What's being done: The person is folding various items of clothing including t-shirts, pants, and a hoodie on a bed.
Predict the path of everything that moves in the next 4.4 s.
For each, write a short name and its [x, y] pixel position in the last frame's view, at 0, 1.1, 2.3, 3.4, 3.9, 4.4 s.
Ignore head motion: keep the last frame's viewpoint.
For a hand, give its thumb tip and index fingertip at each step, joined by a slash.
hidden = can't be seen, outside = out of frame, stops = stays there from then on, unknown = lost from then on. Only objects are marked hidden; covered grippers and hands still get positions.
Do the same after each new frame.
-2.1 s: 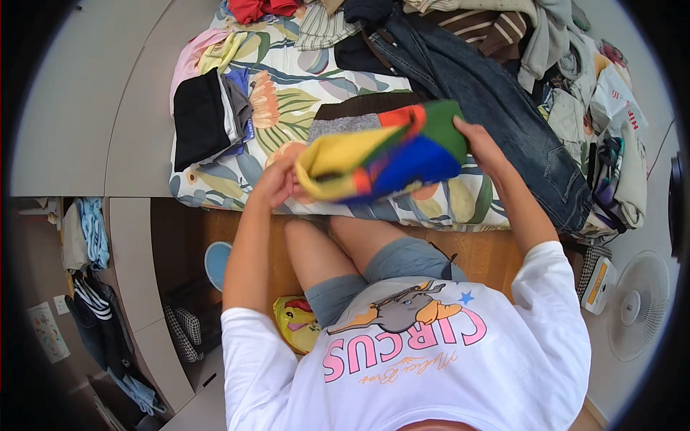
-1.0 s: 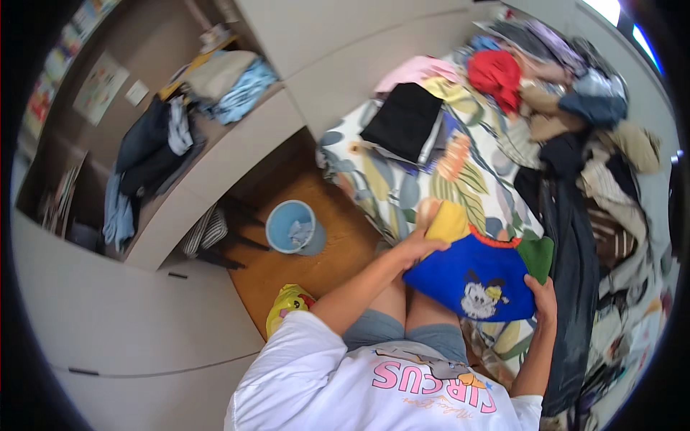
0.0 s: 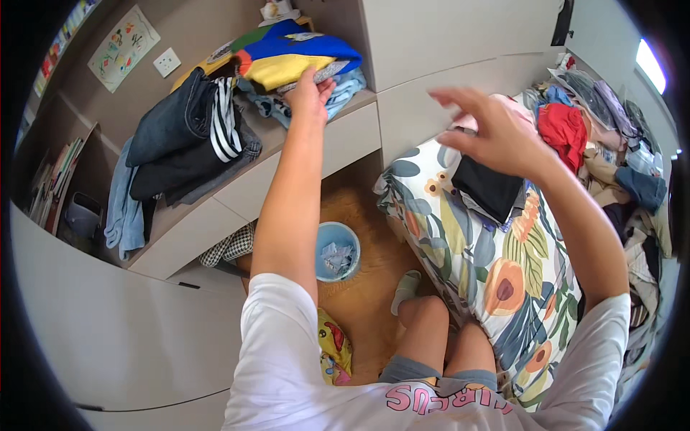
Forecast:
cream striped t-shirt: [580, 212] [580, 212] [580, 212] [576, 206] [545, 281] [522, 331]
left hand: [311, 65]/[311, 67] [533, 276]/[530, 268] [512, 290]/[518, 268] [513, 295]/[519, 274] [504, 293]/[510, 274] [470, 362]/[476, 347]

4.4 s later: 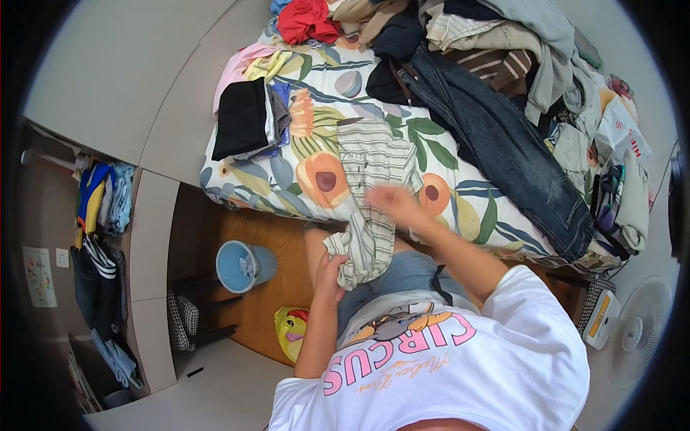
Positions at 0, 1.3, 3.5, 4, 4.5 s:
cream striped t-shirt: [372, 194] [430, 190] [355, 36] [402, 119] outside
left hand: [346, 258]/[347, 241] [338, 210]/[345, 199] outside [140, 11]/[145, 20] [54, 91]/[63, 72]
right hand: [373, 201]/[372, 195] [489, 238]/[500, 225] unknown

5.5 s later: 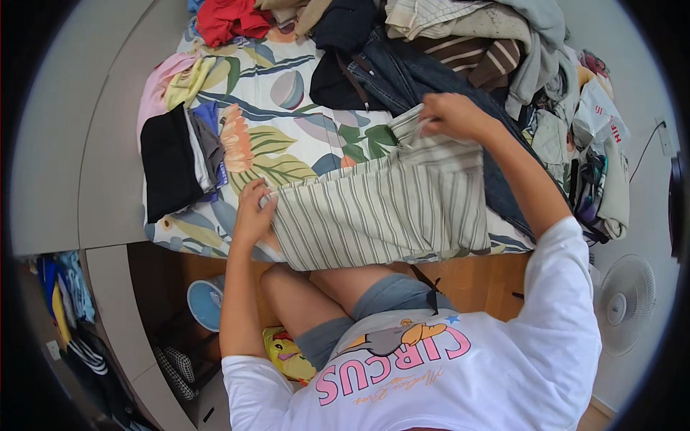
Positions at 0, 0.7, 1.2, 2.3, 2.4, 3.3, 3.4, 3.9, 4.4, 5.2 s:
cream striped t-shirt: [377, 210] [420, 74] [339, 181] [366, 206] [364, 203] [364, 194] [362, 197] [361, 200] [377, 212] [357, 202]
left hand: [273, 203]/[269, 198] [179, 144]/[175, 130] [272, 257]/[260, 240] [379, 279]/[380, 268] [381, 281]/[383, 269] [366, 221]/[351, 220] [362, 227]/[351, 229] [426, 238]/[421, 209] [404, 234]/[391, 208] [300, 217]/[286, 212]
right hand: [428, 136]/[425, 126] [606, 137]/[609, 125] [412, 311]/[408, 301] [467, 204]/[470, 188] [449, 239]/[448, 220] [429, 241]/[433, 239] [429, 249]/[434, 243] [439, 228]/[450, 209] [440, 227]/[448, 203] [378, 188]/[381, 162]

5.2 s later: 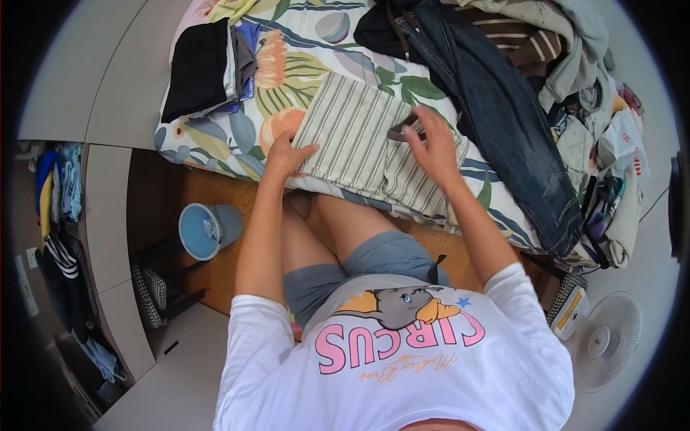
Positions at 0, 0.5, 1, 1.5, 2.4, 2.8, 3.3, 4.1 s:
cream striped t-shirt: [377, 145] [365, 144] [399, 152] [405, 154] [432, 171] [432, 170] [264, 114] [187, 72]
left hand: [316, 148]/[303, 142] [312, 165]/[301, 158] [371, 212]/[369, 196] [353, 184]/[341, 165] [430, 201]/[431, 168] [414, 178]/[398, 152] [245, 128]/[262, 117] [216, 70]/[190, 58]
right hand: [402, 134]/[411, 111] [344, 84]/[339, 78] [417, 100]/[405, 100] [386, 92]/[380, 91] [426, 152]/[420, 129] [457, 131]/[458, 118] [424, 154]/[430, 137] [417, 163]/[424, 144]

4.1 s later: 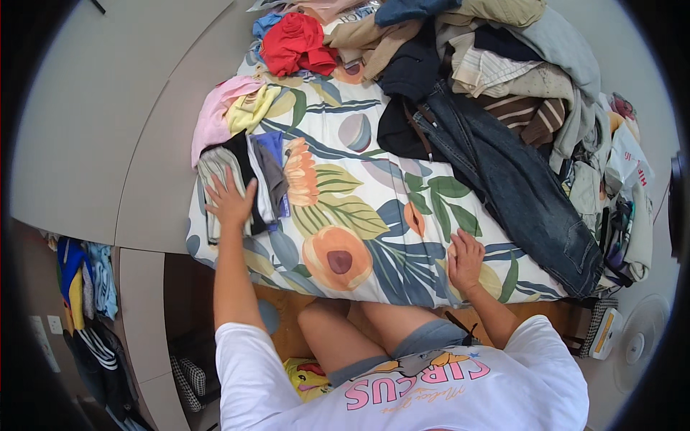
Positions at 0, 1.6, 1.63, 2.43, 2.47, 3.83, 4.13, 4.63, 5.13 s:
khaki pants: [496, 12] [496, 12] [496, 12] [442, 170] [440, 176] [484, 236] [456, 245] [450, 245] [427, 201]
left hand: [249, 179]/[220, 164] [349, 240]/[335, 221] [350, 240]/[336, 220] [355, 239]/[336, 221] [356, 239]/[336, 221] [355, 267]/[361, 246] [339, 260]/[315, 257] [328, 224]/[297, 221] [233, 236]/[245, 212]
right hand: [451, 255]/[455, 237] [487, 138]/[496, 118] [498, 104]/[509, 83] [436, 264]/[442, 246] [436, 277]/[439, 259] [538, 302]/[541, 290] [539, 285]/[538, 281] [541, 255]/[536, 253] [610, 216]/[603, 207]

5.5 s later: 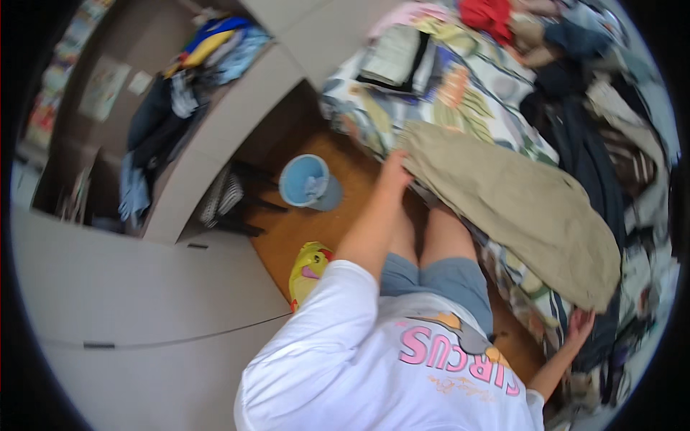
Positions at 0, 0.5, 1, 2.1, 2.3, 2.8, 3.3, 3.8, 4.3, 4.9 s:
khaki pants: [512, 210] [516, 198] [510, 205] [537, 239] [535, 236] [540, 233] [553, 267] [557, 259] [476, 203] [165, 92]
left hand: [407, 145]/[413, 141] [388, 120]/[396, 119] [387, 140]/[390, 140] [482, 189]/[468, 167] [475, 194]/[463, 179] [519, 192]/[518, 178] [560, 224]/[551, 201] [528, 250]/[520, 248] [456, 206]/[467, 192] [132, 90]/[141, 79]
right hand: [593, 309]/[589, 301] [606, 301]/[605, 295] [548, 247]/[573, 231] [464, 203]/[472, 187] [467, 234]/[478, 217] [496, 257]/[520, 229] [543, 299]/[539, 285] [563, 288]/[555, 277] [524, 241]/[507, 227] [455, 205]/[441, 206]

